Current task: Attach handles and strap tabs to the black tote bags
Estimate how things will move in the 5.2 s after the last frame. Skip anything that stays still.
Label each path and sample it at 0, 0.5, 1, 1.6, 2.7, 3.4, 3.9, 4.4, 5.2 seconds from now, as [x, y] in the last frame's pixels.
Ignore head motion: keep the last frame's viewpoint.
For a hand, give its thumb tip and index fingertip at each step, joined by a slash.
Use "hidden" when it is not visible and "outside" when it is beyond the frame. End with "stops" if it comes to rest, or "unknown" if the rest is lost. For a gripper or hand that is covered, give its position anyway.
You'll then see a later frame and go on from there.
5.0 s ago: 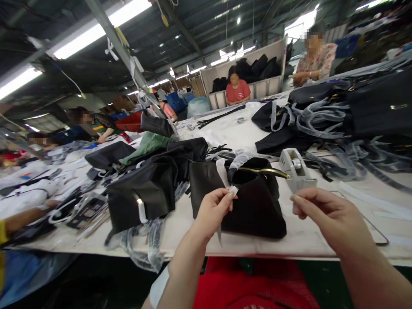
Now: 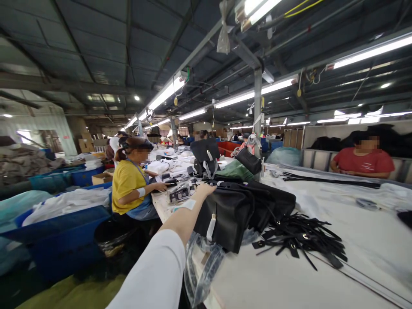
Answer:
black tote bag with wrapped handles: [235, 195] [206, 169] stops
black tote bag with wrapped handles: [222, 215] [233, 217] [287, 213] outside outside outside outside outside outside
thin black strap tab with gold ring: hidden hidden hidden hidden hidden hidden hidden [286, 239] outside

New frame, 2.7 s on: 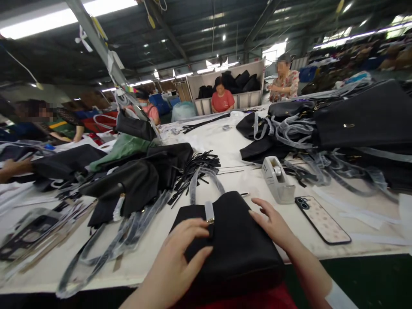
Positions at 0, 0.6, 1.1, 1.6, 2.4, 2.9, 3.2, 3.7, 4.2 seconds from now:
black tote bag with wrapped handles: [229, 243] [227, 248] [226, 247] [224, 246] [221, 260] [223, 270] [228, 271] [231, 275] [229, 275]
thin black strap tab with gold ring: hidden hidden hidden [177, 187] [219, 268] [203, 236] [207, 250] [208, 234] [215, 226]
left hand: [211, 245]/[210, 232] [175, 230]/[175, 230] [176, 197]/[174, 195] [173, 190]/[175, 195] [212, 283]/[211, 297] [197, 253]/[200, 249] [198, 263]/[202, 259] [206, 246]/[209, 249] [213, 232]/[219, 233]
right hand: [253, 211]/[252, 200] [251, 226]/[249, 219] unknown

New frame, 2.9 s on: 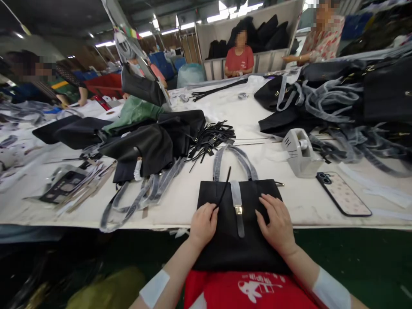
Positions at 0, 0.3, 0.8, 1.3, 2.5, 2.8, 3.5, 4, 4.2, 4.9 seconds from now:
black tote bag with wrapped handles: [239, 225] [243, 225] [247, 229] [250, 228] [249, 227] [249, 225] [250, 229] stops
thin black strap tab with gold ring: [221, 197] [225, 209] [228, 195] [236, 189] [246, 183] [252, 182] [270, 200] [270, 203] [269, 203] [275, 197]
left hand: [217, 210]/[218, 208] [218, 218]/[219, 215] [227, 205]/[229, 208] [235, 194]/[239, 196] [249, 192]/[250, 184] [247, 182]/[250, 188] [266, 204]/[268, 204] [269, 204]/[267, 208] [268, 205]/[268, 206] [271, 204]/[267, 201]
right hand: [259, 212]/[258, 198] [257, 225]/[252, 213] [255, 184]/[258, 183] [260, 170]/[261, 177] [264, 181]/[257, 180] [266, 179]/[267, 181] [275, 206]/[274, 210] [274, 211]/[273, 213] [273, 210]/[274, 214] [284, 202]/[280, 203]

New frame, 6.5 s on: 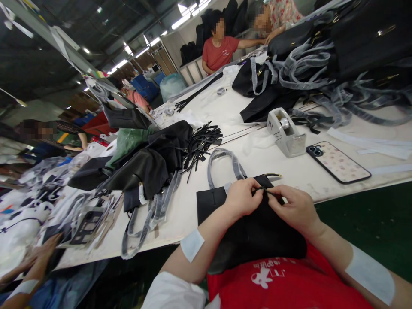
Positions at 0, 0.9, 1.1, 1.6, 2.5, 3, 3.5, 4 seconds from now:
thin black strap tab with gold ring: [265, 190] [263, 185] [262, 185] [259, 190] [255, 191] stops
left hand: [261, 191]/[261, 193] [261, 185]/[258, 184] [257, 186]/[256, 184] [259, 194]/[259, 190] [248, 200]/[248, 202] [250, 196]/[253, 192] [230, 187]/[233, 186] [242, 192]/[244, 193]
right hand: [272, 195]/[268, 194] [268, 188]/[266, 187] [266, 193]/[263, 192] [262, 188]/[261, 192] [261, 192]/[264, 192] [260, 199]/[259, 198] [267, 198]/[272, 197] [258, 197]/[258, 196]

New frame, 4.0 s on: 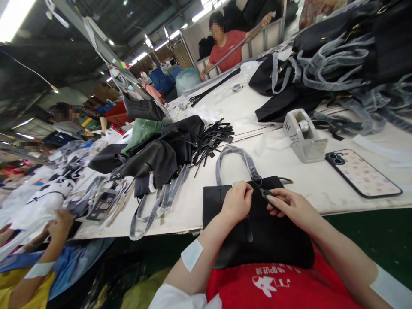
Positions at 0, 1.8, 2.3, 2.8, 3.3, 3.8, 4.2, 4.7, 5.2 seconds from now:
thin black strap tab with gold ring: [263, 191] [259, 195] [261, 202] [261, 202] [261, 202] [258, 198] [255, 199] [252, 200] [250, 200]
translucent white protective strip: hidden hidden outside [385, 127] [243, 220] [220, 248] [234, 247] [231, 244] [232, 233]
left hand: [250, 192]/[252, 193] [261, 185]/[264, 191] unknown
right hand: [267, 199]/[266, 198] [286, 177]/[289, 195] [375, 151]/[375, 147] [376, 140]/[367, 139] [258, 216]/[257, 221] [255, 206]/[264, 203] [252, 199]/[259, 210] [251, 200]/[256, 210] [248, 201]/[254, 213]

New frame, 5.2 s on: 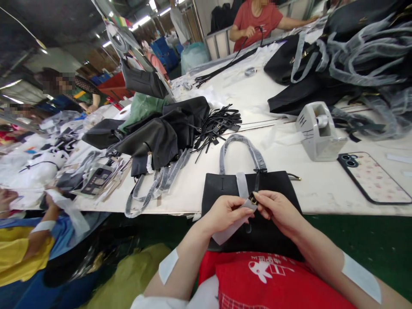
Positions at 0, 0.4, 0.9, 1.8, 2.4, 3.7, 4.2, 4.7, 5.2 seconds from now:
black tote bag with wrapped handles: [251, 213] [251, 213] [251, 213] [251, 213] [251, 213] [251, 213] [251, 213] [257, 217] [261, 219]
thin black strap tab with gold ring: [256, 192] [256, 192] [257, 190] [261, 188] [260, 186] [259, 186] [257, 183] [260, 178] [261, 173]
translucent white protective strip: [233, 223] [238, 234] [238, 229] [240, 232] [253, 205] [236, 224] [242, 220] [237, 206] [240, 196]
left hand: [255, 211]/[255, 214] [259, 221]/[261, 222] [262, 208]/[261, 211] [265, 207]/[267, 212] [259, 203]/[261, 212] [263, 202]/[261, 209] [259, 185]/[262, 200] [253, 176]/[255, 185] [256, 169]/[255, 180]
right hand: [254, 194]/[257, 206] [256, 192]/[259, 207] [258, 191]/[262, 203] [261, 190]/[262, 200] [259, 188]/[263, 200] [258, 192]/[262, 197] [255, 183]/[261, 190] [268, 173]/[263, 159] [265, 172]/[262, 162]

